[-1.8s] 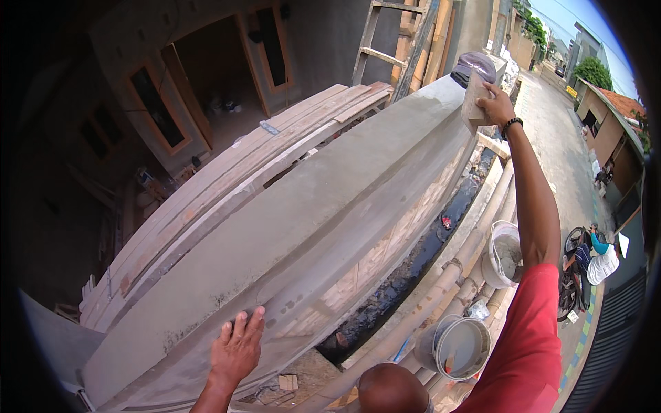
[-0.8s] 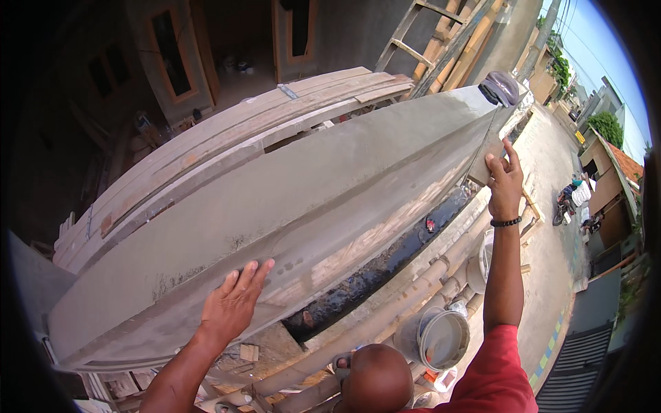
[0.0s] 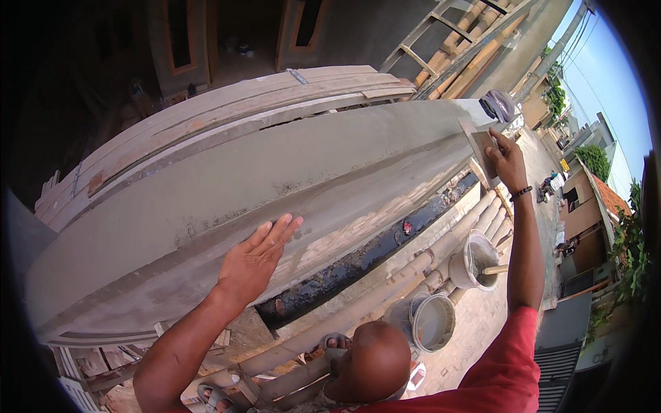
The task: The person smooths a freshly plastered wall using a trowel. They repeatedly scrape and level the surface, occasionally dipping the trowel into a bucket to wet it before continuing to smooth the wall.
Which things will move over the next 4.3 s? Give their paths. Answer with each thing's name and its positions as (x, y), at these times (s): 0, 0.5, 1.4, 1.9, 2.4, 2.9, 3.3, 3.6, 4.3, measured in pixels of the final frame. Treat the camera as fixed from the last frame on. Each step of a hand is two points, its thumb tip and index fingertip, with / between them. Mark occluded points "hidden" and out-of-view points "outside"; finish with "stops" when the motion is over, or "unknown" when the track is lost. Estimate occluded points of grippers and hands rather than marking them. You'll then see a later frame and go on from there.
wooden-handled plastering trowel: (480, 151) (415, 161) (429, 320) (470, 323) (429, 187) (390, 203) (393, 223) (454, 165) (467, 135)
left hand: (268, 252)/(277, 236) (269, 254)/(278, 238) (270, 267)/(283, 241) (273, 264)/(285, 239) (276, 290)/(291, 265) (277, 305)/(290, 282) (280, 314)/(289, 292) (283, 315)/(294, 292) (276, 317)/(286, 301)
right hand: (490, 152)/(490, 130) (436, 156)/(427, 132) (440, 315)/(443, 311) (478, 320)/(479, 311) (435, 187)/(451, 169) (389, 204)/(403, 182) (395, 227)/(413, 202) (467, 162)/(465, 139) (476, 132)/(472, 116)

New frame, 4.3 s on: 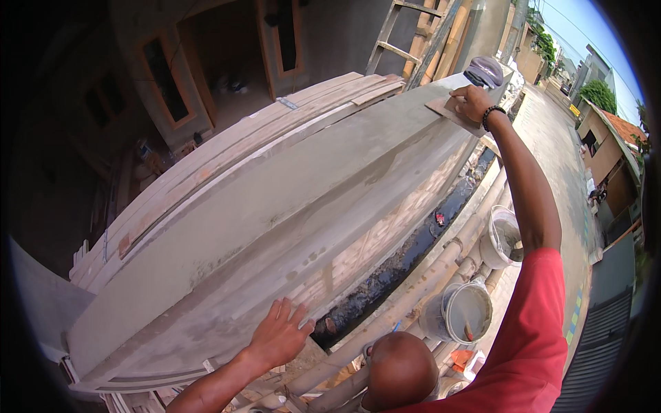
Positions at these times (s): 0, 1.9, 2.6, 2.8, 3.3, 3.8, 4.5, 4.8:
wooden-handled plastering trowel: (452, 113) (384, 164) (451, 127) (421, 175) (408, 194) (406, 194) (466, 128) (442, 183)
left hand: (303, 338)/(311, 321) (308, 346)/(316, 332) (275, 387)/(276, 367) (271, 392)/(267, 369) (285, 354)/(287, 327) (266, 341)/(253, 310) (259, 338)/(240, 306) (253, 342)/(237, 310)
right hand: (460, 107)/(451, 92) (397, 155)/(385, 130) (455, 123)/(460, 112) (425, 170)/(428, 156) (416, 188)/(420, 174) (409, 187)/(413, 172) (467, 116)/(473, 112) (439, 177)/(450, 161)

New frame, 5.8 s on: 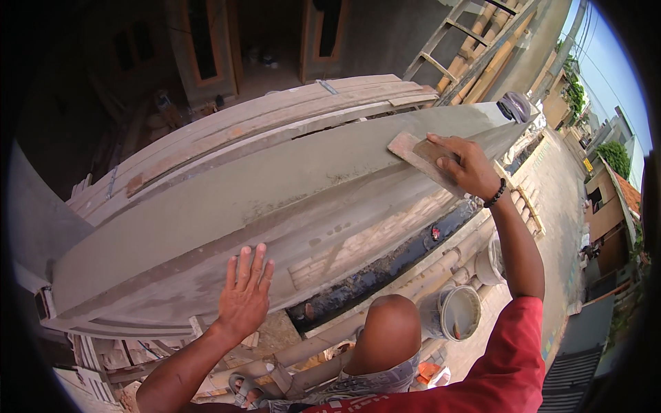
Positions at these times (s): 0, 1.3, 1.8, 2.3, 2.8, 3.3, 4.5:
wooden-handled plastering trowel: (427, 159) (415, 170) (455, 175) (390, 178) (471, 140) (381, 200) (380, 176)
left hand: (261, 295)/(268, 263) (272, 354)/(274, 319) (280, 352)/(282, 317) unknown
right hand: (444, 162)/(432, 136) (418, 174)/(433, 158) (467, 176)/(469, 150) (405, 173)/(393, 149) (479, 140)/(481, 118) (385, 208)/(398, 186) (383, 187)/(397, 157)

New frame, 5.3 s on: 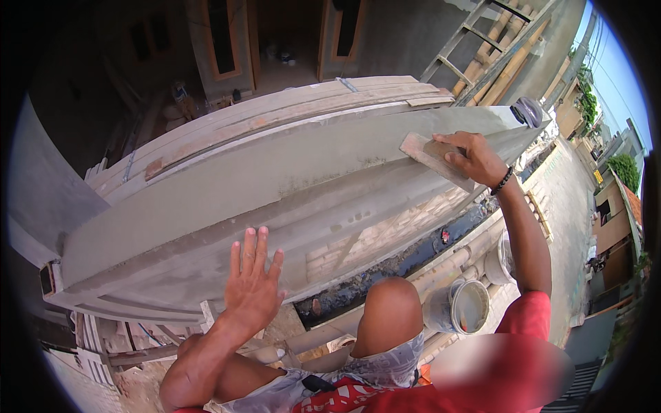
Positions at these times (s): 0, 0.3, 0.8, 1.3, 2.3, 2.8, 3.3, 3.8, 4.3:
wooden-handled plastering trowel: (437, 158) (492, 141) (432, 167) (395, 188) (391, 221) (499, 265) (473, 320) (495, 317) (455, 191)
right hand: (449, 156)/(436, 137) (501, 138)/(495, 121) (435, 175)/(447, 154) (398, 202)/(406, 177) (402, 235)/(399, 206) (505, 263)/(505, 254) (477, 313)/(479, 312) (498, 307)/(500, 302) (467, 192)/(464, 162)

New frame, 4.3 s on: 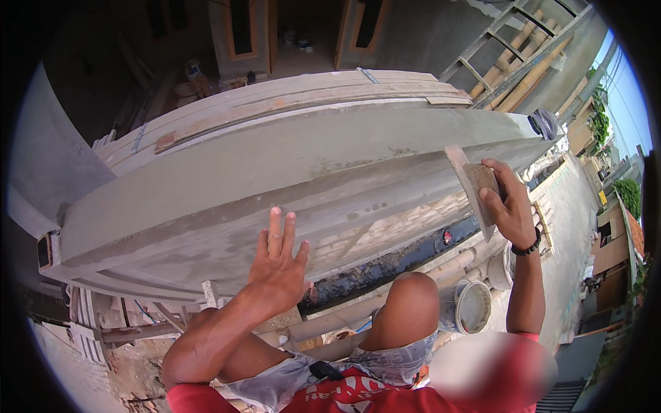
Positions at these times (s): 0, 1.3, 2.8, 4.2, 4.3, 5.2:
wooden-handled plastering trowel: (474, 189) (496, 143) (390, 200) (487, 138) (465, 141) (455, 145)
left hand: (310, 283)/(304, 242) (302, 285)/(297, 245) (299, 289)/(293, 247) (307, 285)/(300, 245) (305, 286)/(298, 246) (296, 289)/(286, 249)
right hand: (486, 192)/(485, 162) (503, 145)/(509, 127) (397, 217)/(404, 193) (498, 135)/(494, 116) (479, 138)/(471, 114) (466, 143)/(458, 125)

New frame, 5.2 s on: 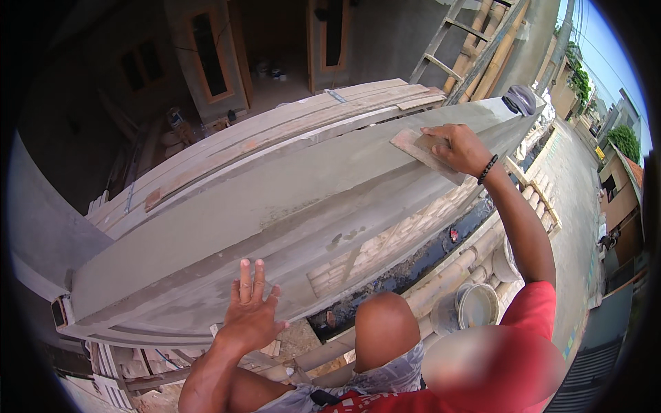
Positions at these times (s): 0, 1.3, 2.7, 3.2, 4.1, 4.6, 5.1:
wooden-handled plastering trowel: (427, 153) (376, 195) (293, 260) (286, 268) (276, 274) (277, 268) (274, 252)
left hand: (287, 324)/(274, 288) (279, 312)/(277, 279) (264, 364)/(268, 329) (263, 365)/(267, 329) (265, 368)/(269, 332) (262, 373)/(266, 336) (261, 375)/(266, 340)
right hand: (437, 148)/(426, 131) (381, 195)/(397, 170) (306, 263)/(302, 236) (297, 276)/(291, 249) (284, 285)/(277, 258) (277, 279)/(273, 249) (269, 268)/(269, 235)

